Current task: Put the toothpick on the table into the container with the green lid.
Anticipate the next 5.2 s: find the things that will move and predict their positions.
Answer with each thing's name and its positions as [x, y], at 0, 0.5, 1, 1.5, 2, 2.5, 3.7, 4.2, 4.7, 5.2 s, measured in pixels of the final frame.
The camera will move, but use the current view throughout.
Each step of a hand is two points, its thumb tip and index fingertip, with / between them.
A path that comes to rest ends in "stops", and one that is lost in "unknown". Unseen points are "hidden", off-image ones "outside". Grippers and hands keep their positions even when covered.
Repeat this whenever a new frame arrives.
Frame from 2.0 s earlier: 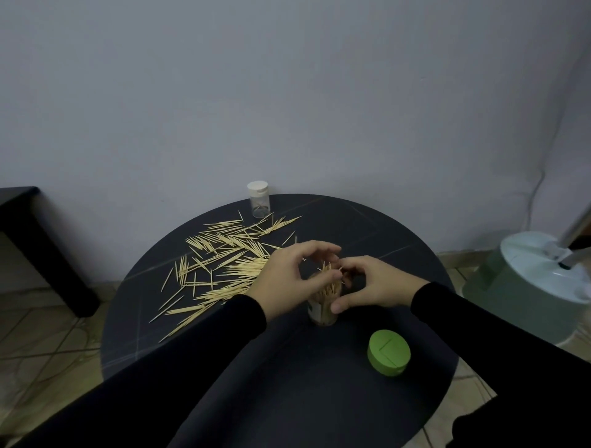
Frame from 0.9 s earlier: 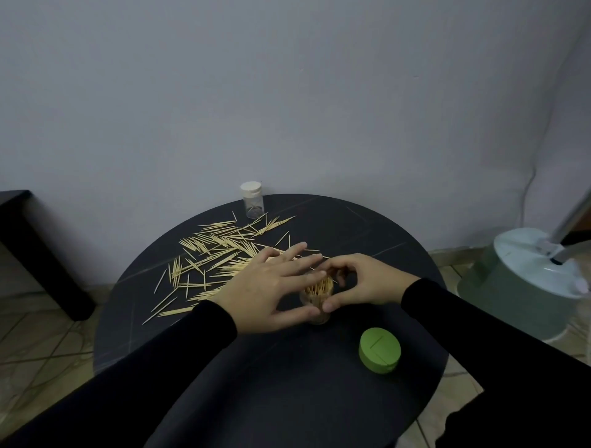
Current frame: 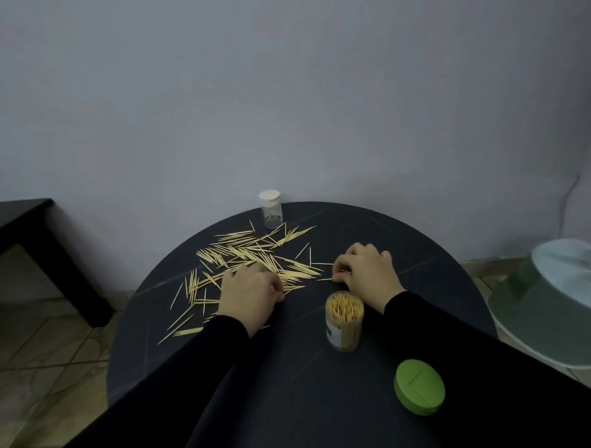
small bunch of toothpicks: hidden hidden hidden [286, 279] [296, 258] [330, 266] hidden hidden hidden hidden
small bunch of toothpicks: hidden hidden [288, 273] [303, 271] [322, 251] [349, 270] hidden hidden hidden hidden
left hand: [285, 286]/[282, 283] [287, 276]/[282, 270] [283, 277]/[279, 274] [283, 270]/[282, 269] [292, 264]/[291, 266] [335, 280]/[336, 278] [350, 332]/[358, 290] [349, 344]/[357, 304] [290, 289]/[288, 262] [288, 278]/[287, 266]
right hand: [331, 271]/[332, 265] [311, 258]/[311, 255] [290, 265]/[288, 262] [308, 265]/[306, 260] [321, 256]/[322, 254] [341, 288]/[340, 290] [354, 328]/[341, 295] [356, 317]/[339, 286] [345, 274]/[337, 254] [331, 262]/[324, 262]

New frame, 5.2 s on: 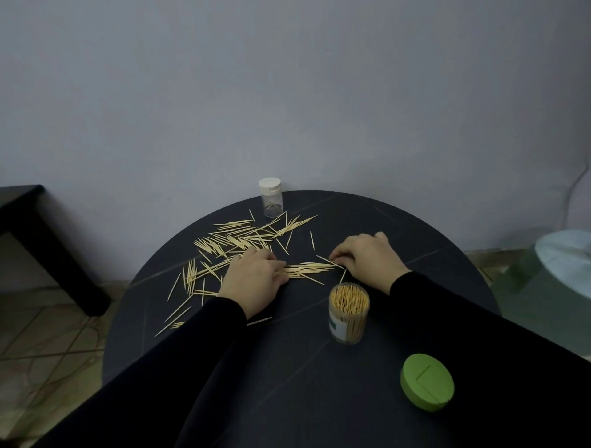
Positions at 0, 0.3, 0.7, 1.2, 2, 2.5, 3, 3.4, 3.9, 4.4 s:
small bunch of toothpicks: [295, 272] [297, 274] [296, 274] [295, 267] [338, 260] [348, 286] hidden hidden hidden hidden
small bunch of toothpicks: [322, 265] [316, 265] [315, 268] [318, 257] [349, 257] [354, 289] hidden hidden hidden hidden
left hand: [290, 269]/[288, 256] [292, 270]/[293, 263] [293, 267]/[290, 264] [292, 263]/[290, 262] [342, 271]/[346, 270] [351, 273]/[360, 271] [358, 283]/[364, 252] [351, 312]/[358, 271] [362, 339]/[362, 293] [307, 286]/[309, 261]
right hand: [334, 253]/[326, 252] [307, 275]/[313, 254] [317, 262]/[317, 258] [327, 256]/[326, 253] [355, 278]/[343, 272] [351, 298]/[348, 293] [353, 321]/[344, 285] [353, 321]/[342, 282] [353, 319]/[344, 283] [355, 285]/[348, 269]

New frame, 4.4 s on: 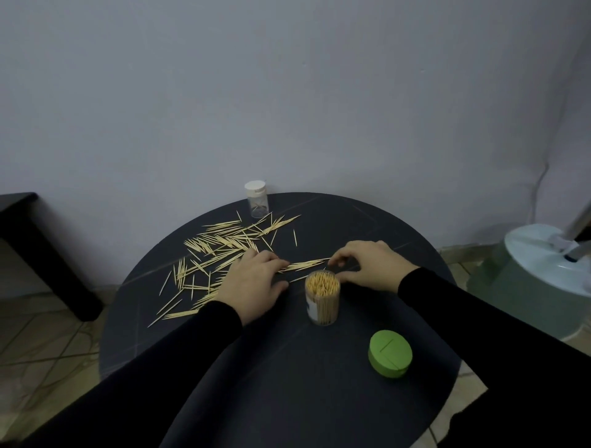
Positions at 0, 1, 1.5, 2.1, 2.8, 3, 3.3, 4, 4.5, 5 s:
small bunch of toothpicks: [292, 268] [280, 259] [290, 243] [313, 248] [321, 273] hidden hidden hidden hidden hidden
small bunch of toothpicks: [315, 262] [299, 259] [309, 246] [327, 257] [329, 274] hidden hidden hidden hidden hidden
left hand: [288, 277]/[290, 256] [275, 253]/[273, 251] [284, 246]/[287, 247] [314, 254]/[322, 251] [333, 283]/[329, 245] [335, 294]/[338, 265] [325, 295]/[328, 270] [334, 302]/[337, 267] [331, 309]/[337, 266] [327, 318]/[331, 279]
right hand: [332, 276]/[326, 261] [307, 252]/[305, 250] [314, 251]/[313, 251] [326, 273]/[324, 272] [329, 303]/[319, 270] [327, 299]/[320, 279] stops

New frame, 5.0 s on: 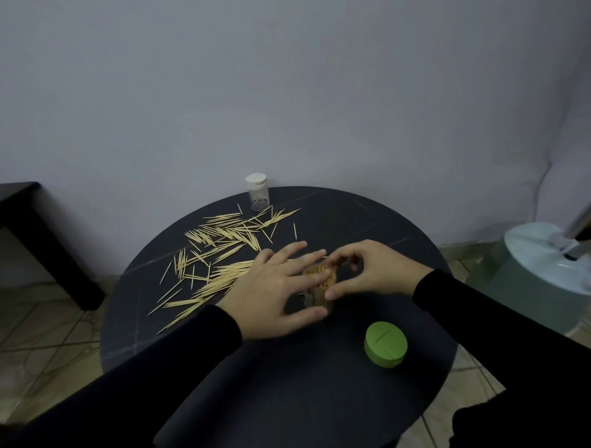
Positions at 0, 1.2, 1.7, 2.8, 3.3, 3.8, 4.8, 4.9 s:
wooden toothpick: hidden [277, 267] [275, 260] hidden [309, 256] [311, 272] hidden hidden
wooden toothpick: hidden [290, 266] [296, 258] hidden [325, 259] [332, 257] hidden hidden
left hand: [324, 309]/[330, 271] [271, 264]/[278, 259] [261, 254]/[269, 248] [310, 247]/[317, 232] [313, 264]/[316, 247] [310, 272]/[312, 269] [321, 302]/[315, 263] [324, 304]/[312, 254]
right hand: [323, 294]/[318, 269] [292, 258]/[293, 256] [303, 255]/[304, 254] [312, 251]/[302, 251] [322, 239]/[314, 240] [332, 235]/[328, 229] [322, 302]/[305, 251] [324, 305]/[315, 239]

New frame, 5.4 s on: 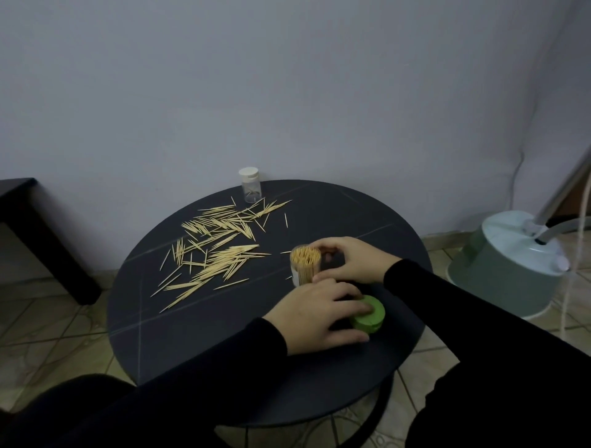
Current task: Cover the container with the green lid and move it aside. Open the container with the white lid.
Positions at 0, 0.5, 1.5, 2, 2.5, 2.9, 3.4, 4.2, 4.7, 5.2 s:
clear jar full of toothpicks: [306, 268] [312, 265] [309, 272] [294, 191] [279, 185] stops
green lid: [367, 314] [320, 246] [308, 250] [295, 176] [279, 172] stops
nearly empty clear jar: [251, 189] [251, 189] [251, 189] [250, 187] [251, 187] [258, 179] [274, 212] [291, 280] stops
white lid: [248, 174] [248, 174] [248, 174] [247, 169] [248, 170] [259, 161] [284, 190] [328, 241] [324, 240] [320, 239]
left hand: [366, 331]/[368, 303] [328, 263]/[326, 238] [317, 264]/[315, 239] [260, 189]/[248, 177] [257, 185]/[241, 169] [265, 181]/[256, 156] [286, 218]/[281, 193] [300, 293]/[297, 257] [219, 291]/[221, 271] [229, 268]/[225, 255]
right hand: [313, 278]/[303, 249] [317, 276]/[311, 255] [306, 275]/[301, 245] [287, 195]/[295, 176] [272, 188]/[282, 173] [274, 168]/[289, 150] [282, 197]/[282, 184] [322, 259]/[317, 233] [290, 253]/[285, 244] [250, 249]/[245, 239]

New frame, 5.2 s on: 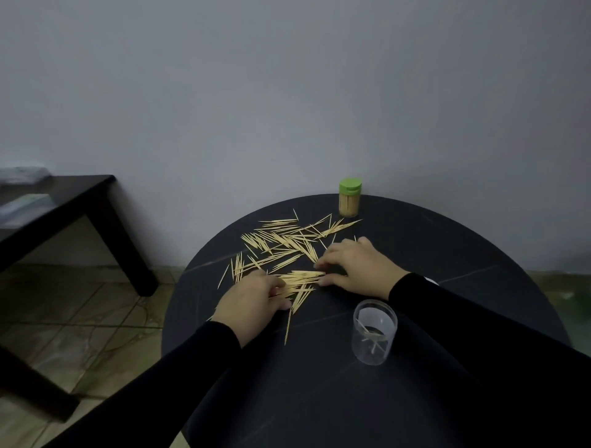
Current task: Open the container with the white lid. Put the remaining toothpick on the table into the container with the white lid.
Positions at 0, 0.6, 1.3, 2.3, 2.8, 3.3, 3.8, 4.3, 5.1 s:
small bunch of toothpicks: [291, 289] [307, 282] [329, 266] [362, 270] [375, 341] hidden hidden hidden hidden
small bunch of toothpicks: [309, 275] [315, 275] [341, 261] [392, 271] [372, 337] hidden hidden hidden hidden
small bunch of toothpicks: hidden hidden hidden hidden hidden [251, 316] [263, 309] [259, 315] [304, 303]
left hand: [292, 299]/[288, 281] [303, 274]/[300, 276] [320, 265]/[320, 268] [372, 292]/[368, 289] [360, 294]/[362, 287] [231, 306]/[233, 298] [255, 303]/[253, 303] [251, 324]/[249, 304] [298, 298]/[293, 303]
right hand: [316, 278]/[311, 263] [319, 266]/[318, 265] [347, 257]/[345, 256] [382, 284]/[376, 279] [379, 287]/[371, 285] [330, 307]/[320, 284] [326, 287]/[324, 270] [328, 282]/[325, 261] [336, 274]/[331, 269]

